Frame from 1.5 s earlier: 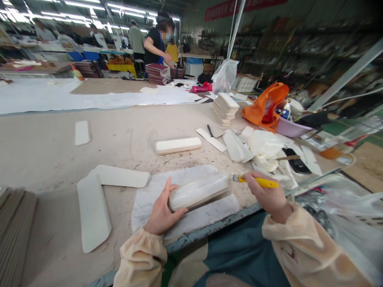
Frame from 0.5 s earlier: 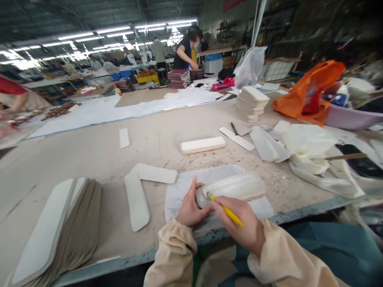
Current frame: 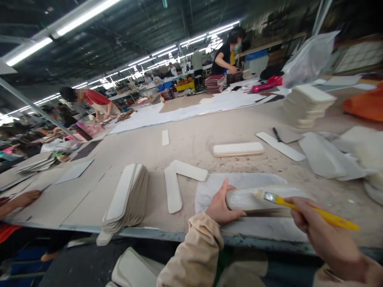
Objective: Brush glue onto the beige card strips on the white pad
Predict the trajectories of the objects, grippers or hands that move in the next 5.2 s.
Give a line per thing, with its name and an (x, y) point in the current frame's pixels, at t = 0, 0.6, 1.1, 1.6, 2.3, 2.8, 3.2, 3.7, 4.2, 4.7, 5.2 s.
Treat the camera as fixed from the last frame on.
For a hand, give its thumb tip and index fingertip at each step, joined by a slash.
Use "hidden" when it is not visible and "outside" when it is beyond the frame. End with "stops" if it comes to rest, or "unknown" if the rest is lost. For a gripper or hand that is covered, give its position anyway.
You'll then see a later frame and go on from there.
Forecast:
yellow-handled glue brush: (299, 208) (278, 203) (321, 210) (377, 219) (367, 209) (329, 193) (315, 190) (312, 191) (251, 204) (318, 198) (332, 192)
white rounded strip: (190, 171) (190, 171) (191, 170) (193, 170) (291, 186) (270, 197) (266, 195) (262, 195) (261, 196) (262, 196) (268, 194)
left hand: (245, 217)/(226, 177) (244, 217)/(224, 178) (206, 178)/(201, 175) (200, 171)/(198, 171) (245, 180)/(238, 178) (231, 201)/(229, 206) (229, 201)/(226, 203) (230, 199)/(221, 190) (235, 200)/(222, 190) (235, 198)/(223, 190) (237, 197)/(230, 183)
right hand: (292, 199)/(282, 203) (273, 197)/(269, 204) unknown

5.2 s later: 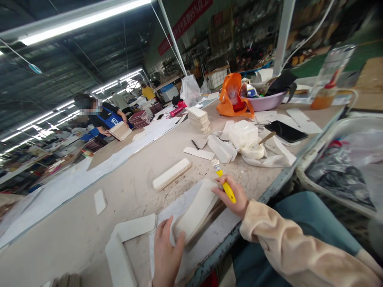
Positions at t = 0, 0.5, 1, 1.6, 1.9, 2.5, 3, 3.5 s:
yellow-handled glue brush: (224, 182) (224, 166) (235, 161) (237, 159) (239, 158) (241, 157) stops
white rounded strip: (196, 210) (220, 210) (235, 201) (237, 199) (239, 198) (238, 199) (237, 199) (227, 199)
beige card strip: (197, 213) (222, 210) (239, 200) (241, 199) (243, 198) (241, 199) (240, 199) (229, 199)
left hand: (181, 230)/(173, 217) (221, 215)/(218, 215) (233, 204)/(228, 203) (231, 206)/(240, 206) (254, 233)/(247, 219) (252, 234)/(248, 229) (251, 233)/(249, 230) (226, 231)/(225, 224)
right hand: (215, 189)/(221, 185) (211, 174)/(221, 167) (223, 166)/(231, 163) (226, 164)/(234, 162) (227, 163)/(236, 159) (229, 161)/(238, 159) stops

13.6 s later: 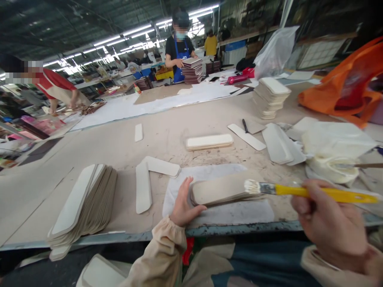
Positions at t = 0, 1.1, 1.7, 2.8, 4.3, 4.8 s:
yellow-handled glue brush: hidden (243, 181) (284, 174) (262, 185) (285, 187) (295, 185)
left hand: (205, 207)/(192, 179) (206, 204)/(192, 176) (205, 203)/(192, 176) (205, 204)/(193, 176) (204, 202)/(193, 177) (182, 195)/(172, 180)

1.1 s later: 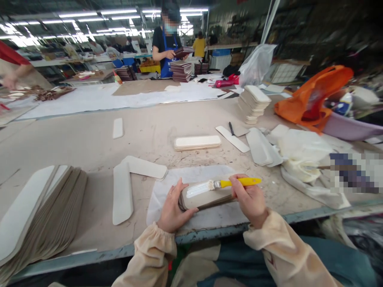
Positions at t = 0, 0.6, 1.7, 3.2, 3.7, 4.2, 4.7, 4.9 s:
yellow-handled glue brush: (233, 183) (269, 176) (251, 187) (270, 188) (279, 187) (289, 185) (302, 189) (294, 188)
white rounded strip: (122, 193) (122, 193) (122, 193) (122, 193) (122, 193) (124, 186) (115, 188) (127, 195)
left hand: (195, 208)/(182, 179) (194, 207)/(181, 179) (195, 208)/(182, 179) (193, 206)/(182, 180) (169, 199)/(159, 183) (126, 207)/(124, 212) (105, 208)/(106, 212) (121, 219)/(121, 211)
right hand: (232, 177)/(232, 193) (267, 171)/(265, 184) (249, 181)/(248, 197) (269, 183)/(266, 195) unknown

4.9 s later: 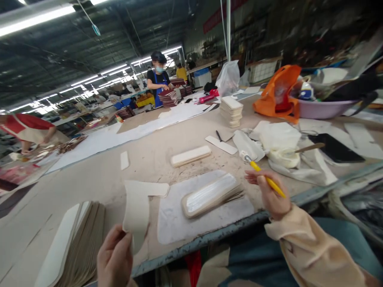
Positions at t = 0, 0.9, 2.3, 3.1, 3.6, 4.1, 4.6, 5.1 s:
yellow-handled glue brush: (263, 175) (260, 175) (240, 174) (243, 176) (241, 175) (246, 169) (250, 152) (255, 154)
white rounded strip: (136, 214) (224, 206) (209, 195) (208, 195) (209, 195) (210, 191) (222, 191) (228, 202)
beige card strip: (211, 194) (211, 194) hidden hidden hidden (211, 192) (224, 191) (233, 203)
left hand: (133, 230)/(133, 225) (210, 235)/(210, 222) (189, 204)/(185, 197) (189, 204)/(185, 199) (189, 204)/(185, 199) (188, 201)/(184, 191) (216, 205)/(217, 206) (224, 212)/(225, 208)
right hand: (260, 178)/(255, 175) (243, 179)/(254, 178) (232, 181)/(233, 181) (231, 181)/(235, 179) (232, 181)/(236, 179) (231, 176)/(241, 172) (236, 158)/(247, 154) (241, 160)/(250, 157)

